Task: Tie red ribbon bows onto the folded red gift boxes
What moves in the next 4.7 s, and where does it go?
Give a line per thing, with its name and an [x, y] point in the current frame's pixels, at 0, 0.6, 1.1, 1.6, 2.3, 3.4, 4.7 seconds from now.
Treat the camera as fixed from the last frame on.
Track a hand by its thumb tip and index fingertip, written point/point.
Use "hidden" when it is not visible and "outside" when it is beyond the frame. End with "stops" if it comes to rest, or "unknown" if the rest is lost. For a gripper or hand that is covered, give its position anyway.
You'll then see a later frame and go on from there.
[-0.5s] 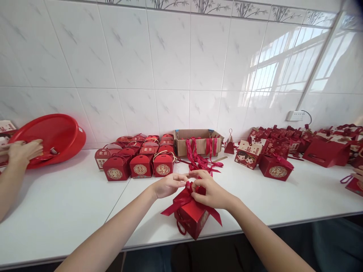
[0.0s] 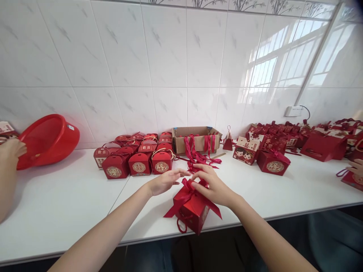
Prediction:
red gift box with ribbon bow: [192, 209] [197, 208] [185, 203] [256, 188] [273, 158] stops
red gift box with gold cord handle: [162, 162] [162, 162] [162, 162] [162, 162] [162, 162] [168, 163] [184, 181]
left hand: [182, 175]/[188, 176] [183, 178]/[181, 180] [182, 177]/[180, 174] [182, 176]/[180, 172] unknown
right hand: [195, 185]/[192, 185] [215, 213]/[210, 184] [202, 223]/[203, 189] [270, 177]/[269, 179] [255, 176]/[257, 169] [253, 179]/[254, 173] [225, 152]/[224, 155]

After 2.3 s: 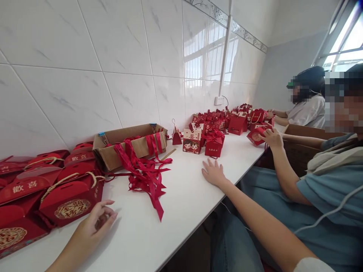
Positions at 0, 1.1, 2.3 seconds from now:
red gift box with gold cord handle: [73, 198] [86, 201] [125, 214]
right hand: [204, 169]/[205, 160] [203, 173]/[203, 166] [173, 154]/[173, 158]

